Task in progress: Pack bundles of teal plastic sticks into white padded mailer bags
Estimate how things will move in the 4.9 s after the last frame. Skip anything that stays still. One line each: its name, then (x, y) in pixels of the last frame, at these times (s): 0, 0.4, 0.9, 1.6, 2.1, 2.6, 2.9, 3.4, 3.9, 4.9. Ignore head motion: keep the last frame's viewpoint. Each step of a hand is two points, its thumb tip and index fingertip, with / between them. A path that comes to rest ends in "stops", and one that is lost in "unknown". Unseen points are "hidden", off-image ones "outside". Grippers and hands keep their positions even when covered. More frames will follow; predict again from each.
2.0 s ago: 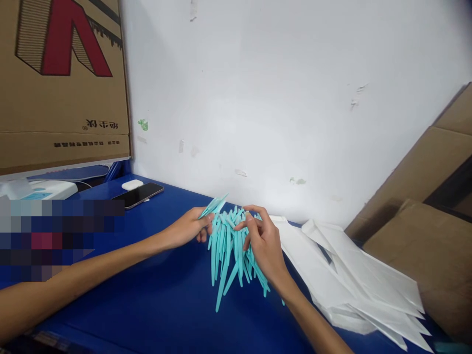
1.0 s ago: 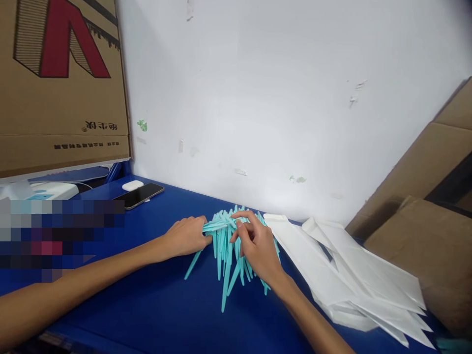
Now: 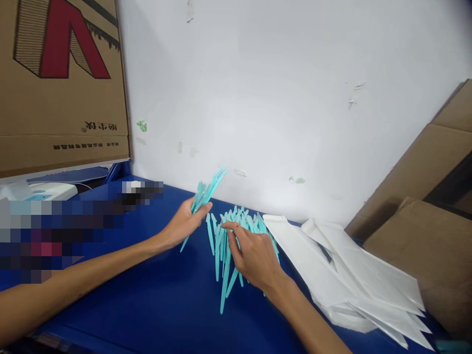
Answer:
bundle of teal plastic sticks: (202, 198) (192, 200) (180, 198) (199, 211) (199, 203) (204, 210) (207, 224) (212, 241) stops
left hand: (214, 203)/(201, 214) (211, 202)/(197, 218) (204, 197)/(191, 220) (214, 210)/(198, 227) (213, 209)/(200, 224) (218, 215)/(207, 221) (222, 217)/(216, 235) (223, 228)/(218, 255) (220, 231)/(223, 252) (221, 234)/(220, 255)
right hand: (232, 234)/(222, 227) (231, 235)/(222, 228) (230, 237)/(221, 231) (230, 240)/(220, 233) (230, 239)/(221, 233) (232, 232)/(225, 218) (234, 222)/(233, 212) (233, 221)/(231, 227) (231, 222)/(228, 223) (232, 223)/(228, 228)

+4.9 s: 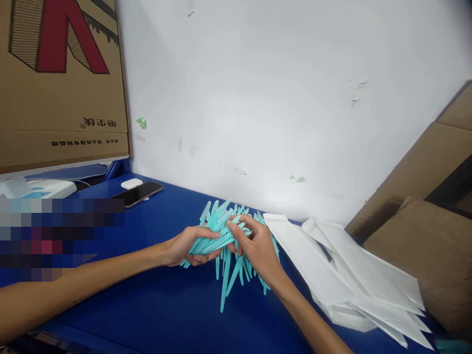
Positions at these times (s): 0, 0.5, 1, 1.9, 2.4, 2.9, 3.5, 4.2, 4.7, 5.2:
bundle of teal plastic sticks: (212, 242) (213, 237) (199, 213) (202, 206) (207, 205) (204, 218) hidden hidden hidden hidden
white padded mailer bag: (305, 259) (305, 259) (304, 259) (273, 220) (261, 224) (252, 228) (244, 232) (284, 162) (252, 167) (245, 204)
left hand: (221, 233)/(220, 253) (225, 231)/(220, 251) (218, 216)/(201, 226) (217, 209)/(203, 218) (211, 202)/(190, 219) (204, 201)/(199, 212) (204, 212)/(209, 197) (278, 133)/(278, 135) (260, 138)/(259, 139) (263, 130)/(272, 124)
right hand: (232, 221)/(228, 226) (245, 215)/(238, 218) (275, 234)/(292, 223) (261, 217)/(258, 197) (248, 226)/(243, 206) (238, 233)/(231, 214) (225, 238)/(217, 217) (256, 161)/(266, 150) (268, 151)/(264, 144) (296, 141)/(294, 134)

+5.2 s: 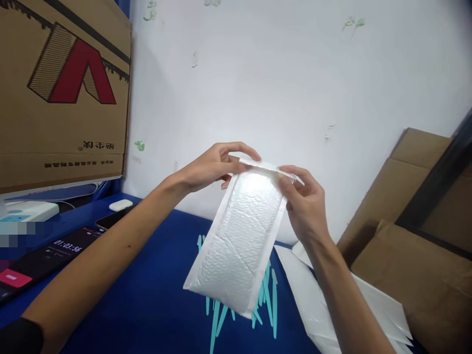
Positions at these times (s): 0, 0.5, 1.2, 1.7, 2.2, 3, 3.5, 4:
white padded mailer bag: (240, 239) (242, 224) (229, 218) (172, 243) (172, 255) stops
left hand: (254, 169)/(261, 163) (252, 167)/(252, 175) (246, 168)/(237, 179) (191, 211)/(185, 212) (188, 226)/(182, 218) (212, 251)/(208, 243) (221, 252)/(212, 249) (220, 257)/(213, 253)
right hand: (280, 178)/(279, 171) (270, 181)/(270, 174) (293, 169)/(272, 164) (295, 176)/(280, 172) (273, 212)/(274, 212) (290, 243)/(293, 236) (285, 238)/(287, 232) (282, 237)/(286, 232)

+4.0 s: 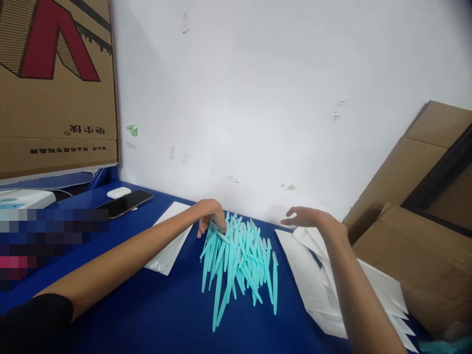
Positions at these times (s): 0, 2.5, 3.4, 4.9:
bundle of teal plastic sticks: (213, 241) (205, 200) (254, 194) (267, 208)
left hand: (220, 241)/(214, 238) (215, 191)/(220, 179) (256, 182)/(268, 156) (274, 212)/(273, 177)
right hand: (283, 222)/(287, 217) (268, 209)/(270, 208) (250, 219)/(240, 211) (262, 216)/(261, 213)

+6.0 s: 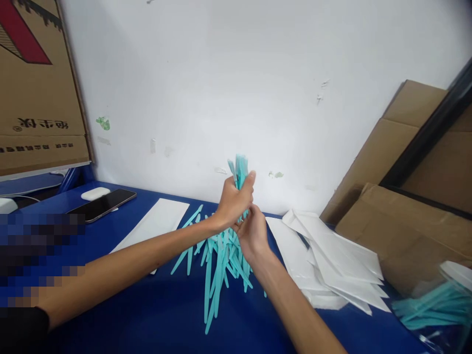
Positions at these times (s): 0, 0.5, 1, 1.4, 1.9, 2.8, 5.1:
bundle of teal plastic sticks: (241, 187) (242, 181) (249, 183) (249, 183) (247, 184) (247, 184) (265, 189)
left hand: (259, 171)/(247, 195) (260, 170)/(255, 189) (257, 177)/(243, 185) (253, 179)/(242, 186) (256, 178)/(236, 185) (254, 178)/(243, 183) (214, 190)/(208, 191)
right hand: (247, 202)/(242, 204) (236, 190)/(228, 200) (247, 193)/(238, 206) (248, 192)/(236, 202) (246, 193)/(234, 203) (252, 191)/(236, 204) (263, 190)/(254, 199)

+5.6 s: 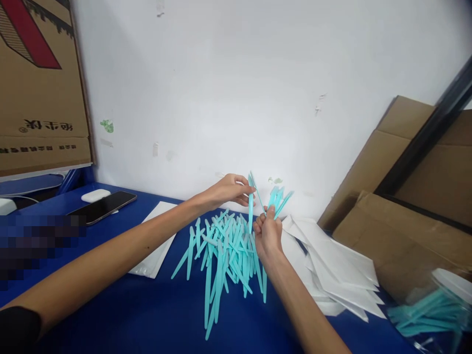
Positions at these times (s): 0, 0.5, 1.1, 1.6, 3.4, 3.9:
bundle of teal plastic sticks: (274, 206) (265, 206) (253, 200) (243, 202) (191, 190) (191, 198)
white padded mailer bag: (329, 260) (329, 260) (329, 260) (329, 260) hidden (317, 243)
left hand: (262, 196)/(252, 194) (267, 195)/(255, 197) (255, 187)/(247, 192) (255, 186)/(256, 197) (206, 197)/(190, 203) (199, 203)/(188, 211)

